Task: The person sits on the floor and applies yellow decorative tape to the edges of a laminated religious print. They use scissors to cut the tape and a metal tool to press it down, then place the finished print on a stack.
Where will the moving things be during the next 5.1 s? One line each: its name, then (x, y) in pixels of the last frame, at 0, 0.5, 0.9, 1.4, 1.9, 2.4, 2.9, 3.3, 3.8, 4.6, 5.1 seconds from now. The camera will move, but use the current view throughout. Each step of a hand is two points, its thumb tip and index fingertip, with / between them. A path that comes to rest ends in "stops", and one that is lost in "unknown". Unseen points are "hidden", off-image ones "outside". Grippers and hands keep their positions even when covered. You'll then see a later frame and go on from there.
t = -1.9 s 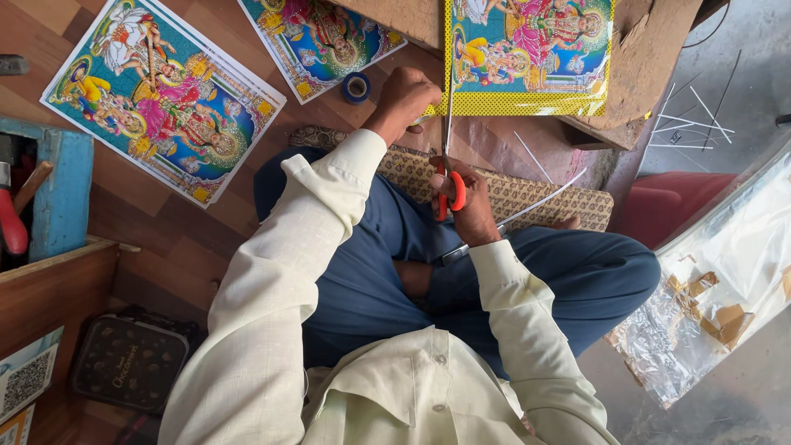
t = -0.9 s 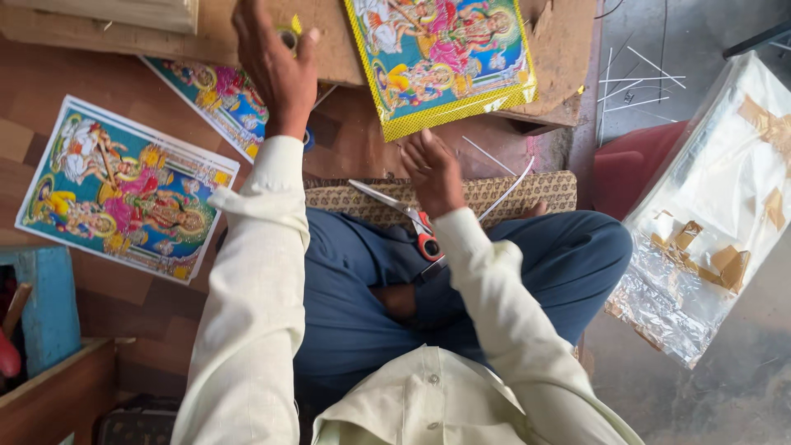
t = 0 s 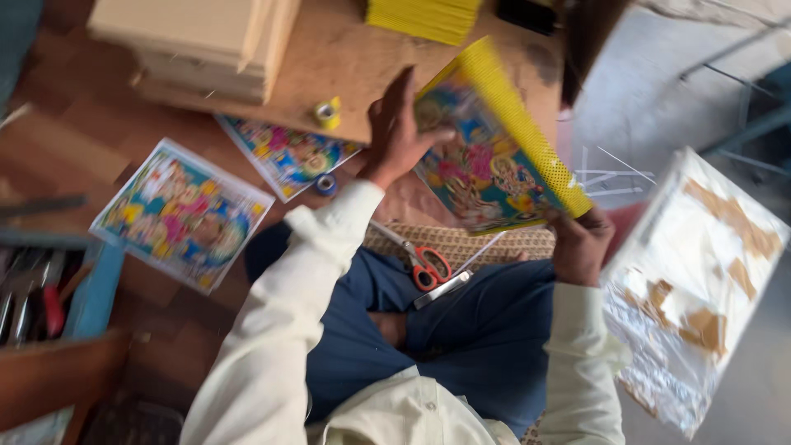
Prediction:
laminated deity print with yellow border: (492, 146) (442, 175) (437, 178) (438, 186) (437, 185) (428, 183) (417, 181) (423, 182) (429, 179) (427, 192) (412, 189)
left hand: (448, 131)/(410, 73) (385, 143)/(381, 141) (376, 135)/(377, 146) (376, 143)/(374, 158) (377, 147)/(374, 163) (376, 147)/(373, 161) (374, 141)/(371, 158) (379, 144)/(370, 162) (380, 143)/(375, 161) (376, 161)/(366, 164) (465, 184)/(464, 186)
right hand: (553, 215)/(561, 199) (502, 175)/(499, 170) (516, 165)/(515, 173) (515, 175)/(515, 183) (514, 179)/(516, 188) (476, 171)/(497, 151) (436, 159)/(447, 165) (438, 155)/(446, 153) (442, 191)/(442, 167) (476, 196)/(478, 187) (479, 194)/(476, 184)

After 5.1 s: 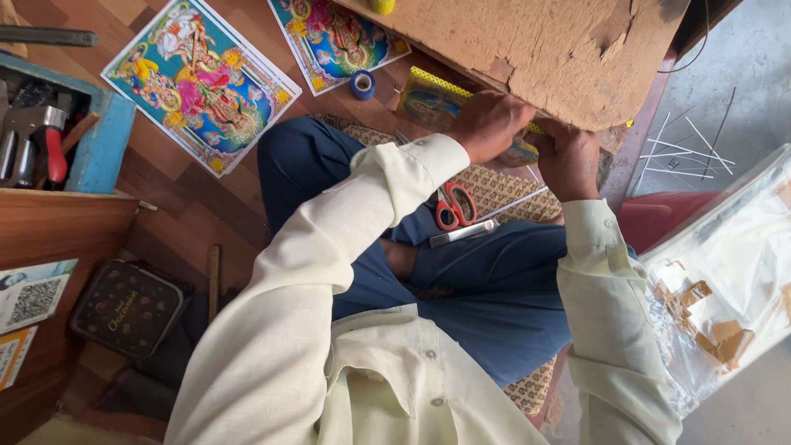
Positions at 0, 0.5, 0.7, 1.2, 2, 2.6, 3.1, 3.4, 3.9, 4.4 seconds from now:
laminated deity print with yellow border: (455, 111) (485, 122) (485, 114) (531, 84) (490, 61) (498, 48) stops
yellow tape roll: (382, 4) (382, 4) (382, 4) (382, 4) (382, 4) (382, 4) outside outside (471, 152) (464, 148)
left hand: (519, 119)/(518, 122) (435, 82)/(424, 68) (430, 60)/(427, 43) outside (418, 66)/(424, 76) (426, 70)/(430, 71) (398, 15)/outside (396, 1)/outside (464, 158)/(471, 148) (475, 160)/(457, 153)
right hand: (532, 136)/(532, 122) (563, 139)/(568, 131) (565, 135)/(574, 126) (631, 134)/(596, 117) (551, 125)/(535, 122) (550, 127)/(542, 119) (541, 137)/(533, 136) (493, 157)/(492, 151) (500, 152)/(490, 140) (486, 147)/(483, 150)

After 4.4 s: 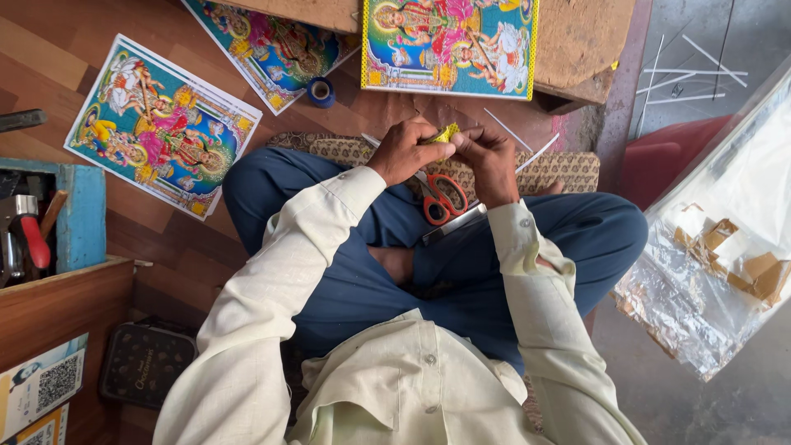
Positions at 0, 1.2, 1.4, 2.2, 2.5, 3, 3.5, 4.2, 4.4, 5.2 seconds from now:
yellow tape roll: (439, 137) (351, 101) (353, 102) (353, 93) (354, 90) (354, 90) (353, 97) (359, 106) (364, 103) (368, 109)
left hand: (451, 151)/(431, 147) (370, 79)/(364, 77) (371, 79)/(365, 77) (370, 79)/(359, 77) (368, 72)/(360, 72) (367, 73)/(360, 74) (360, 72)/(359, 75) (365, 81)/(363, 83) (367, 81)/(368, 84) (373, 85)/(369, 90)
right hand: (459, 135)/(457, 138) (534, 93)/(529, 101) (534, 94)/(530, 102) (530, 86)/(533, 79) (529, 85)/(532, 78) (529, 86)/(532, 79) (538, 85)/(534, 76) (463, 74)/(476, 78) (382, 79)/(398, 74) (411, 208)/(434, 170)

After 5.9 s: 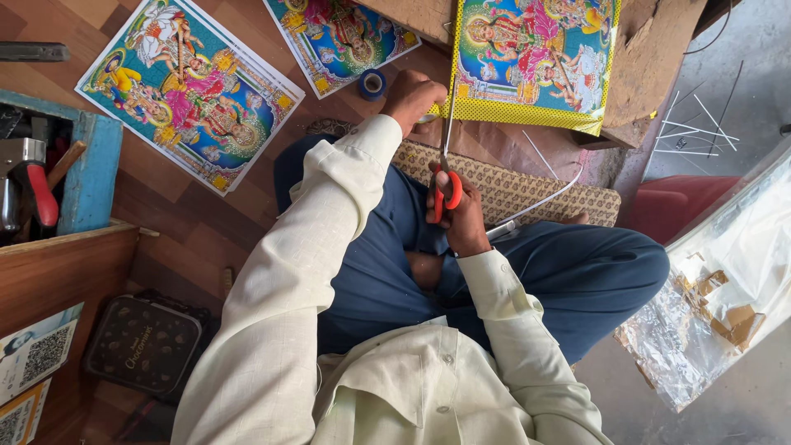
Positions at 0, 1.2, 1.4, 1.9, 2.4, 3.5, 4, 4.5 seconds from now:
laminated deity print with yellow border: (534, 49) (534, 49) (539, 41) (545, 55) (610, 82) (538, 137) stops
orange-handled scissors: (445, 167) (456, 194) stops
yellow tape roll: (428, 114) (398, 14) outside stops
right hand: (443, 171)/(428, 171) (468, 121)/(480, 111) (447, 82)/(465, 67) (560, 130)/(546, 124) (618, 139)/(632, 121) (615, 183)/(622, 159) (631, 166)/(620, 169) (629, 156)/(627, 170)

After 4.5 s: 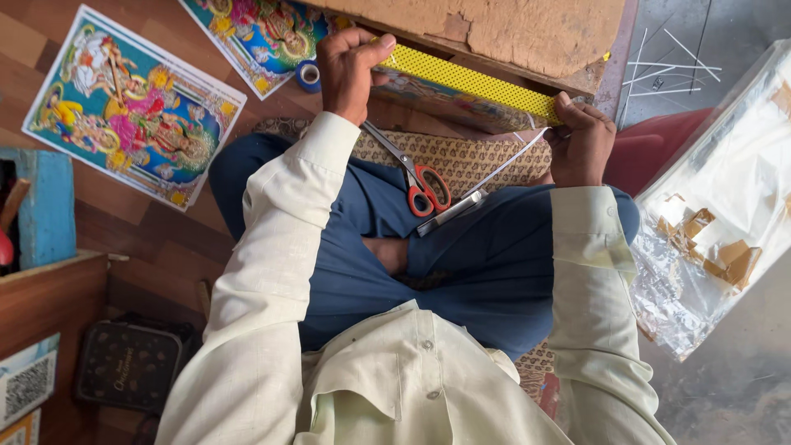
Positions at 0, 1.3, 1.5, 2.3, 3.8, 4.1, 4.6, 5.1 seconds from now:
laminated deity print with yellow border: (463, 93) (442, 81) (445, 85) (482, 87) (464, 95) (469, 81) (448, 82) (429, 52)
left hand: (387, 37)/(388, 51) (390, 25)/(383, 49) (391, 27)/(380, 58) (463, 76)/(469, 72) (446, 56)/(431, 51) (472, 24)/(454, 18) (406, 1)/(398, 20) outside
right hand: (564, 97)/(564, 111) (474, 59)/(492, 73) (475, 61)/(491, 74) (494, 60)/(491, 50) (583, 110)/(596, 95) (588, 115)/(598, 103) (573, 119)/(561, 114) (578, 122)/(572, 111)

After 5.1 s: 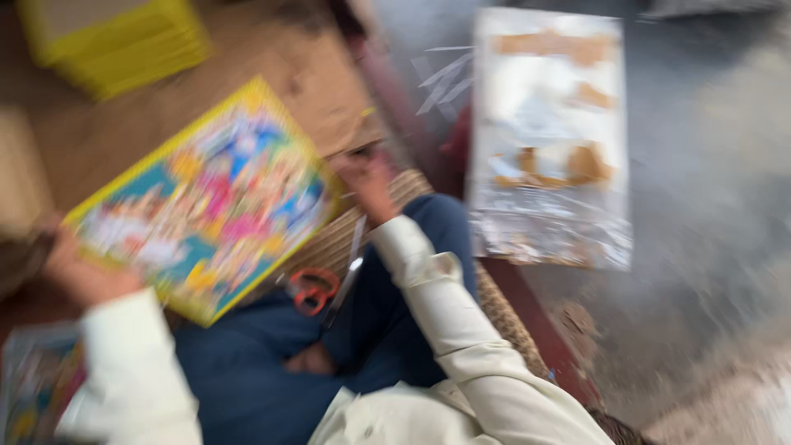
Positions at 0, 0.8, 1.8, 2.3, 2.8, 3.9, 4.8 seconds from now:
laminated deity print with yellow border: (208, 204) (226, 118) outside outside outside outside hidden
plain beige backing board: hidden outside outside outside outside outside (95, 122)
left hand: (63, 222)/(74, 218) (152, 220)/(154, 204) (34, 17)/outside (58, 60)/(5, 34) outside outside (124, 197)/(131, 184)
right hand: (339, 169)/(333, 165) (271, 195)/(270, 167) outside (173, 57)/(161, 16) (266, 223)/(266, 211) (271, 225)/(273, 212) (277, 231)/(278, 218)

